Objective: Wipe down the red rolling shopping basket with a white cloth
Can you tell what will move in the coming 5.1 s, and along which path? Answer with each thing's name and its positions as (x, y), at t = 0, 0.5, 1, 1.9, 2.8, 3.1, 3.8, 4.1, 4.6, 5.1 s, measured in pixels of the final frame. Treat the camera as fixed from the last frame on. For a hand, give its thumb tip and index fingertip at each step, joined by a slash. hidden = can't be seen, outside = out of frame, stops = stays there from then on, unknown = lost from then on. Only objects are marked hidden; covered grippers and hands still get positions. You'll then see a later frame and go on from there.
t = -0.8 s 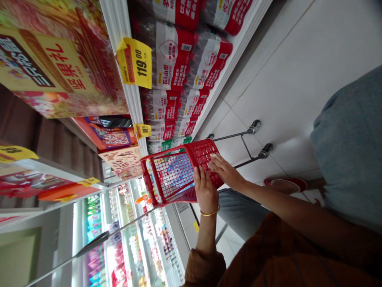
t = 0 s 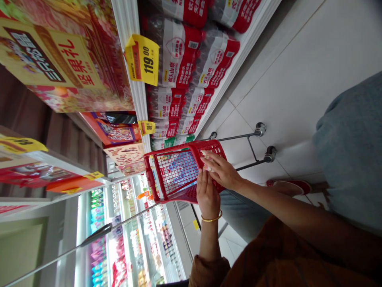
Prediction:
small white cloth: (206, 161) (208, 156) (219, 160) (217, 157) (215, 155) (217, 157) (204, 147) (205, 148) (216, 147) (209, 146)
left hand: (210, 183)/(210, 169) (208, 181)/(206, 167) (207, 186)/(206, 171) (210, 181)/(208, 168) (210, 180)/(210, 168) (207, 176)/(205, 165) (205, 167)/(199, 156) stops
right hand: (211, 169)/(201, 158) (211, 172)/(203, 163) (223, 169)/(216, 161) (218, 171)/(211, 163) (217, 169)/(210, 161) (220, 168)/(213, 160) (204, 163)/(197, 154) (206, 165)/(198, 156) (215, 161)/(209, 153) (209, 163)/(202, 154)

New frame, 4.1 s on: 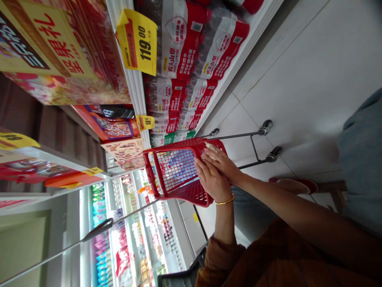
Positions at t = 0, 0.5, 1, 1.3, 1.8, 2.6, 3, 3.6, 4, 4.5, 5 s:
small white cloth: (209, 147) (220, 145) (213, 145) (219, 145) (224, 146) (211, 144) (226, 143) (218, 143) (220, 146) (227, 141) (220, 145)
left hand: (211, 168)/(204, 156) (211, 168)/(205, 156) (212, 167)/(205, 156) (212, 167)/(205, 155) (206, 163)/(197, 152) (210, 167)/(203, 153) (211, 169)/(204, 154) (213, 166)/(207, 154) (215, 171)/(209, 160) (211, 168)/(203, 155) (213, 170)/(206, 157)
right hand: (209, 165)/(201, 155) (219, 161)/(213, 152) (213, 163)/(205, 153) (218, 163)/(212, 153) (224, 158)/(218, 150) (210, 164)/(202, 154) (223, 155)/(217, 146) (214, 161)/(208, 150) (218, 165)/(212, 154) (229, 154)/(221, 147) (223, 154)/(215, 148)

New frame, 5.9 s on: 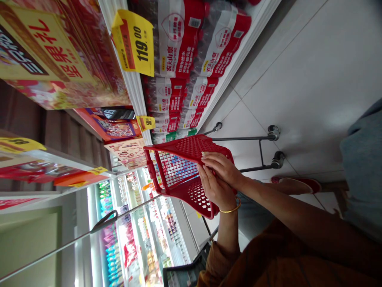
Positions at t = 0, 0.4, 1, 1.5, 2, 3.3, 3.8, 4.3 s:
red rolling shopping basket: (190, 171) (188, 180) (183, 197) (186, 202) (181, 199) (178, 184) (174, 183) (170, 181)
small white cloth: (205, 154) (198, 162) (197, 173) hidden hidden (217, 221) (206, 211) (217, 224)
left hand: (212, 176)/(205, 163) (212, 185)/(202, 173) (220, 193)/(210, 179) (236, 200)/(224, 184) (246, 218)/(236, 204) (228, 219)/(223, 213) (222, 219)/(221, 212) (221, 218)/(218, 211)
right hand: (209, 168)/(200, 161) (206, 179)/(195, 174) (204, 182)/(196, 179) (207, 182)/(199, 180) (218, 196)/(208, 187) (217, 223)/(211, 214) (226, 226)/(212, 223) (223, 224)/(209, 225)

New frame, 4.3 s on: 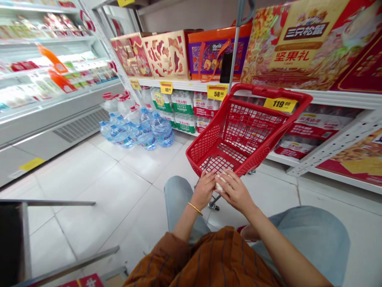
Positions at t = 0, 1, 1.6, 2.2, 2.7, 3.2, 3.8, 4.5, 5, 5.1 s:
red rolling shopping basket: (238, 134) (238, 137) (238, 136) (237, 137) (238, 140) (249, 144) (253, 146) (251, 143) (256, 142) (257, 141)
small white cloth: (219, 184) (232, 177) (232, 176) (232, 166) (233, 167) (229, 169) (213, 170) (221, 169) (219, 168) (214, 169)
left hand: (214, 185)/(222, 179) (215, 184)/(222, 179) (216, 187)/(221, 178) (217, 185)/(215, 178) (211, 185)/(210, 180) (207, 179)/(209, 174) (206, 178)/(210, 171) stops
right hand: (219, 189)/(215, 179) (233, 180)/(226, 173) (230, 184)/(221, 179) (231, 171)/(225, 169) (228, 175)/(223, 172) (224, 175)/(220, 171) (217, 179)/(209, 170) (220, 176)/(213, 168) (219, 176)/(212, 168) (213, 178)/(208, 169)

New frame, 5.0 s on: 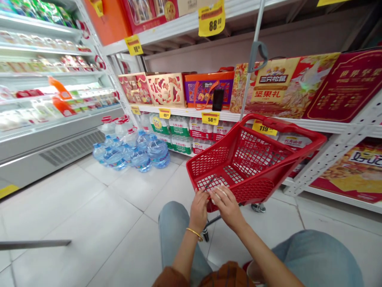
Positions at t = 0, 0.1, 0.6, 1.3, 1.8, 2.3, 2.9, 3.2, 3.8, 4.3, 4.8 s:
small white cloth: (217, 191) (212, 193) (218, 191) (216, 192) (227, 186) (229, 183) (233, 183) (238, 179) (229, 183) (242, 177) (233, 182)
left hand: (205, 201)/(211, 194) (206, 202)/(211, 193) (205, 200)/(211, 194) (204, 201)/(211, 194) (204, 200)/(211, 194) (214, 199)/(216, 188) stops
right hand: (217, 200)/(210, 192) (212, 202)/(207, 193) (214, 199)/(208, 192) (212, 202)/(205, 194) (222, 195)/(216, 188) (222, 195)/(216, 187) (227, 193)/(221, 186) (235, 190)/(229, 182) (225, 196)/(218, 188) (237, 189)/(231, 182) (227, 194)/(221, 187)

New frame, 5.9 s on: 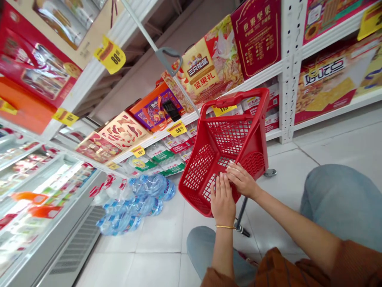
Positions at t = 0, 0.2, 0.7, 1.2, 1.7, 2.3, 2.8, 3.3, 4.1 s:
small white cloth: (231, 165) (232, 162) (237, 156) (230, 164) (231, 158) (231, 159) (238, 150) (231, 161) (235, 153)
left hand: (226, 191)/(226, 176) (225, 192)/(227, 177) (224, 192)/(226, 177) (221, 192)/(225, 176) (227, 194)/(232, 183) (225, 193)/(234, 190) (226, 192)/(235, 190) (227, 193)/(235, 190) (220, 197)/(228, 194)
right hand: (231, 179)/(224, 175) (231, 175)/(225, 171) (235, 170)/(229, 164) (232, 175)/(224, 170) (234, 168)/(226, 165) (233, 170)/(226, 169) (237, 161)/(229, 158) (233, 171)/(226, 169) (234, 164)/(227, 162)

